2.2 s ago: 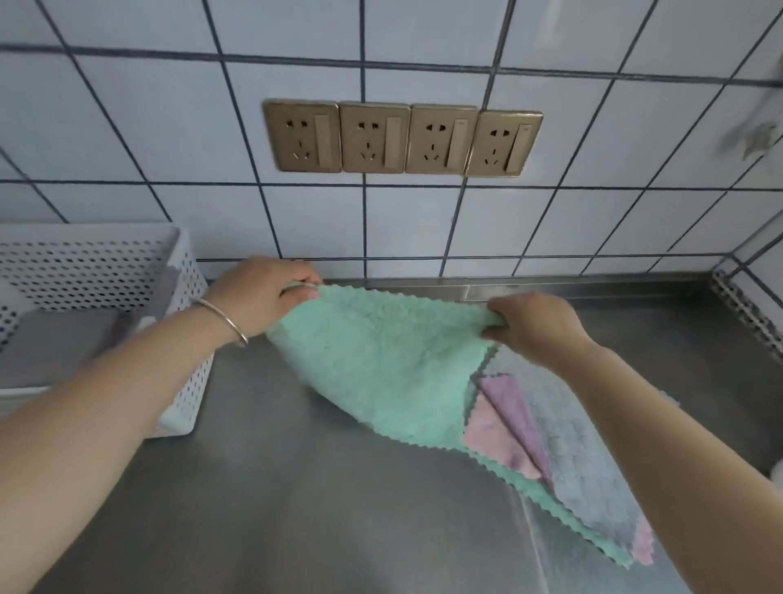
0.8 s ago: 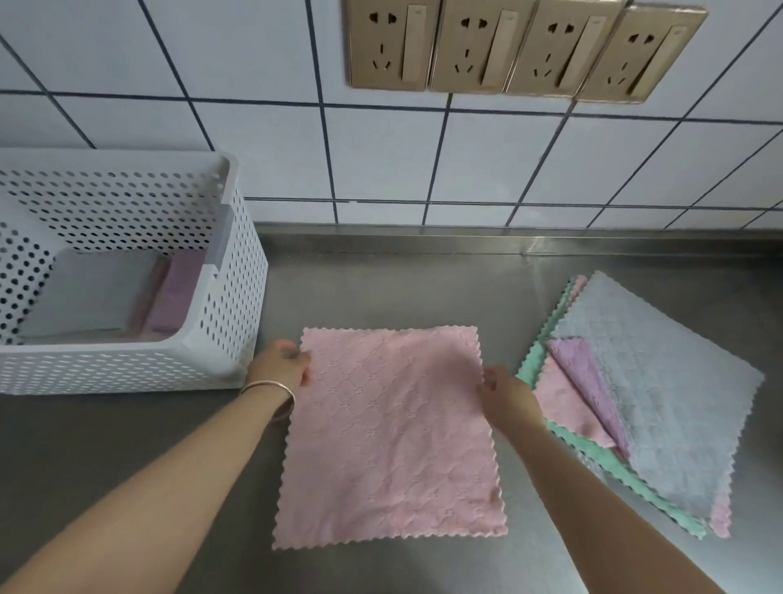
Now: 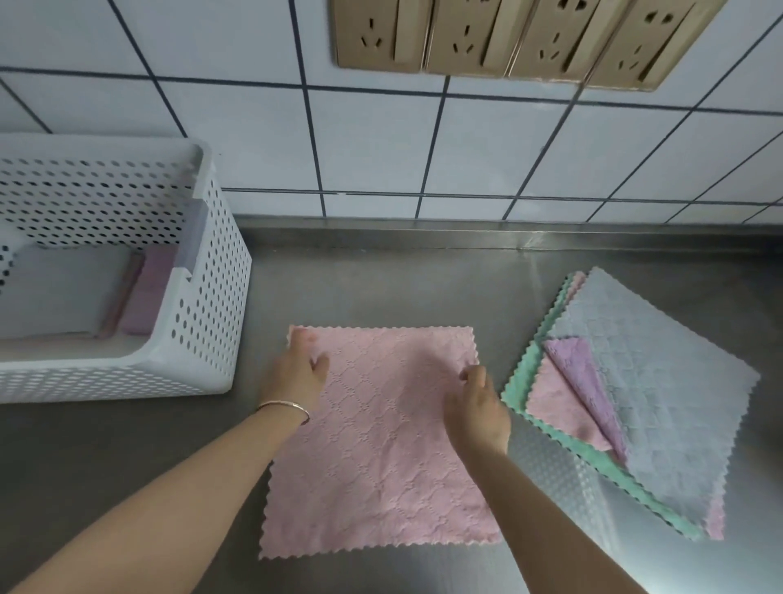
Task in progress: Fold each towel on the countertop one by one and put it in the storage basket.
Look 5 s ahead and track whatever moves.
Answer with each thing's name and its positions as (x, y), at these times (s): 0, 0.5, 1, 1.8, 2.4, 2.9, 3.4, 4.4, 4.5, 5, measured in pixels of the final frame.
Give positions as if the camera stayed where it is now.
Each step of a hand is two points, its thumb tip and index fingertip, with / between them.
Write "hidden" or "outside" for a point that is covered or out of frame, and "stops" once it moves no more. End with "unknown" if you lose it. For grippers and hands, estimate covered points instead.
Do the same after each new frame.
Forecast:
green and pink towel: (383, 435) (383, 430) (385, 426) (390, 475) (391, 470) (392, 470) (393, 470) (337, 468) stops
left hand: (319, 350)/(313, 339) (324, 573)/(337, 527) (271, 505)/(301, 491) (287, 447)/(292, 445) (289, 430)/(279, 451) (379, 500)/(374, 450) (420, 540)/(411, 426) (314, 440)/(316, 453) (303, 440)/(299, 425) (303, 445)/(284, 414)
right hand: (458, 390)/(465, 377) (442, 550)/(443, 521) (487, 508)/(467, 493) (478, 434)/(478, 442) (477, 422)/(483, 434) (503, 448)/(519, 450) (489, 497)/(490, 503) (352, 565)/(341, 471) (359, 565)/(347, 467) (367, 550)/(358, 469)

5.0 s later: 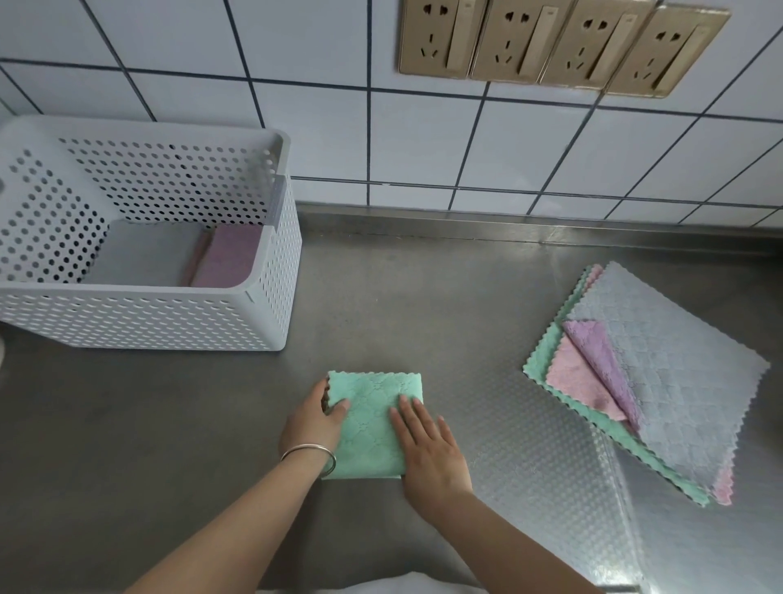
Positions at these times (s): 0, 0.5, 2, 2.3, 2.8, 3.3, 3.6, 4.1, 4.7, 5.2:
green and pink towel: (371, 424) (371, 423) (388, 417) (333, 348) (100, 190) (143, 247) (151, 255) (160, 260) (150, 253) (150, 253)
left hand: (347, 398)/(330, 373) (344, 398)/(323, 369) (342, 398)/(324, 399) (257, 337)/(268, 335) (54, 179)/(57, 161) (94, 233)/(111, 223) (104, 246)/(112, 227) (145, 282)/(143, 235) (213, 189)/(223, 194) (556, 385)/(562, 370)
right hand: (401, 494)/(394, 423) (388, 431)/(393, 415) (419, 421)/(420, 419) (379, 342)/(377, 339) (155, 194)/(154, 200) (173, 243)/(178, 241) (171, 247)/(181, 246) (164, 293)/(159, 239) (215, 211)/(205, 194) (559, 398)/(549, 378)

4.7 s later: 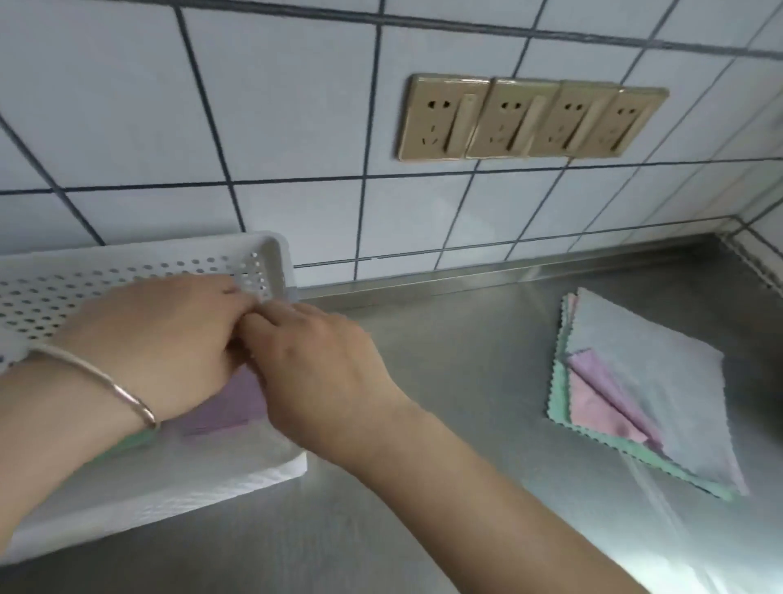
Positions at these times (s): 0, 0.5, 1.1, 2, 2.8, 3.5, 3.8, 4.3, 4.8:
gray and purple towel: (648, 380) (648, 380) (665, 388) (697, 305) (489, 417) (463, 467) (455, 465) (468, 463) (472, 469)
left hand: (255, 339)/(254, 334) (627, 449)/(619, 427) (611, 435)/(623, 409) (668, 244)/(653, 245) (434, 506)/(431, 504) (371, 463)/(370, 466) (352, 433)/(353, 447) (430, 505)/(415, 495) (411, 589)/(417, 574)
right hand: (263, 367)/(248, 349) (628, 458)/(607, 437) (636, 437)/(633, 420) outside (591, 452)/(587, 450) (546, 436)/(533, 428) (526, 411)/(525, 424) (530, 508)/(526, 486) (573, 537)/(552, 532)

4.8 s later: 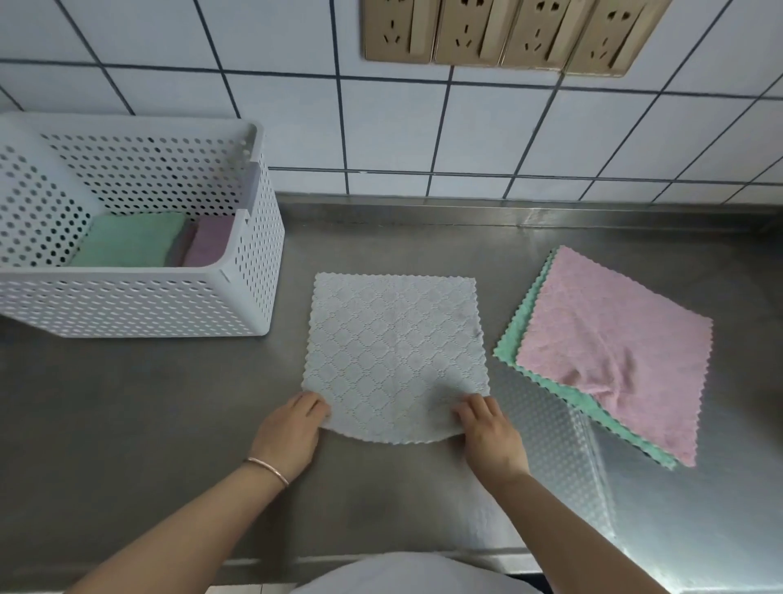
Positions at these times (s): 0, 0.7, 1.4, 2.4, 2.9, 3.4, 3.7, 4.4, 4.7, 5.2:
gray and purple towel: (395, 358) (404, 391) (409, 376) (410, 377) (391, 368) (361, 358) (355, 365) (361, 364) stops
left hand: (313, 427)/(324, 421) (318, 369)/(298, 378) (329, 326)/(321, 336) (412, 402)/(409, 357) (436, 342)/(432, 334) (342, 319)/(346, 326) (326, 337)/(322, 353) (351, 351)/(341, 333) (354, 370)/(341, 337) (336, 367)/(313, 368)
right hand: (473, 434)/(458, 429) (487, 386)/(490, 396) (485, 347)/(488, 354) (480, 389)/(488, 391) (443, 366)/(449, 358) (364, 415)/(367, 351) (378, 415)/(370, 366) (373, 369)/(379, 347) (369, 374)/(380, 339) (400, 378)/(412, 362)

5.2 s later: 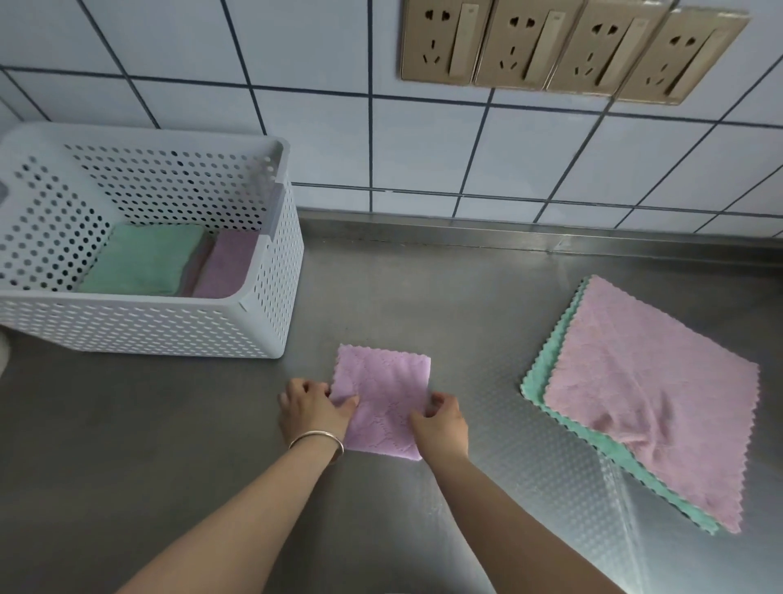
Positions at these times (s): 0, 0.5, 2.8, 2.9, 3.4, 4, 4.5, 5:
gray and purple towel: (382, 400) (383, 397) (220, 263) stops
green and pink towel: (656, 392) (656, 392) (656, 392) (656, 392) (656, 392) (651, 391) (691, 344) (538, 231)
left hand: (351, 397)/(327, 395) (343, 391)/(317, 376) (168, 273)/(156, 246) (198, 213)/(196, 188) (552, 403)/(540, 384) (584, 442)/(588, 423) (645, 318)/(644, 320) (541, 113)/(520, 112)
right hand: (419, 414)/(432, 395) (426, 393)/(434, 389) (173, 214)/(191, 215) (171, 180)/(181, 167) (558, 430)/(550, 421) (617, 436)/(618, 440) (782, 397)/(761, 387) (695, 173)/(685, 181)

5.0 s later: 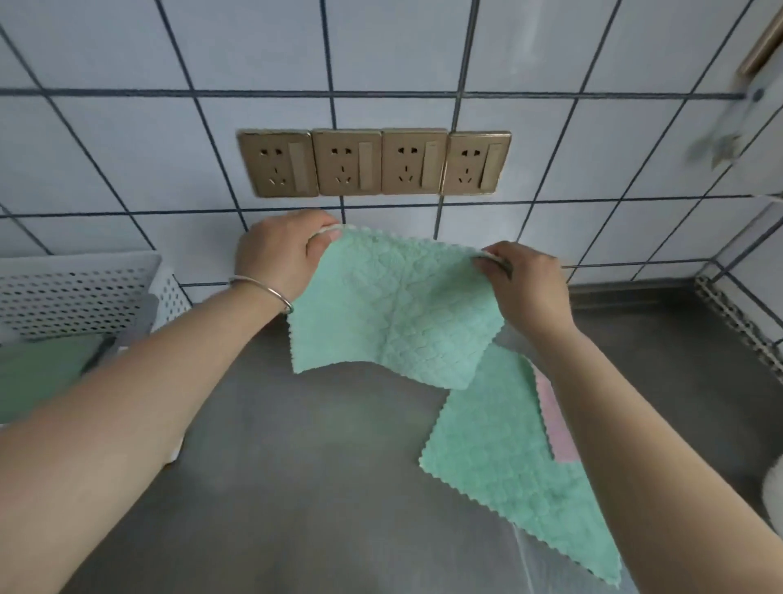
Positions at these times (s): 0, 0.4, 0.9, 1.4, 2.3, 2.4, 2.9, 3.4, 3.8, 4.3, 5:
green and pink towel: (394, 306) (297, 367) (301, 485) (303, 477) (313, 487) (312, 482) (316, 478) (310, 475) (309, 477) (269, 472) (259, 480)
left hand: (336, 223)/(332, 220) (180, 383)/(203, 377) outside (208, 573)/(220, 577) (226, 454)/(226, 464) (229, 444)/(228, 444) (231, 436)/(225, 434) (287, 476)/(288, 444) (323, 500)/(318, 434) (305, 423)/(307, 450) (225, 456)/(228, 459)
right hand: (478, 253)/(480, 257) (377, 396)/(375, 391) (377, 566)/(367, 559) (393, 584)/(377, 570) (384, 443)/(386, 442) (382, 432)/(384, 431) (382, 423)/(388, 421) (388, 469)/(412, 459) (387, 497)/(387, 498) (293, 480)/(294, 471) (280, 560)/(274, 476)

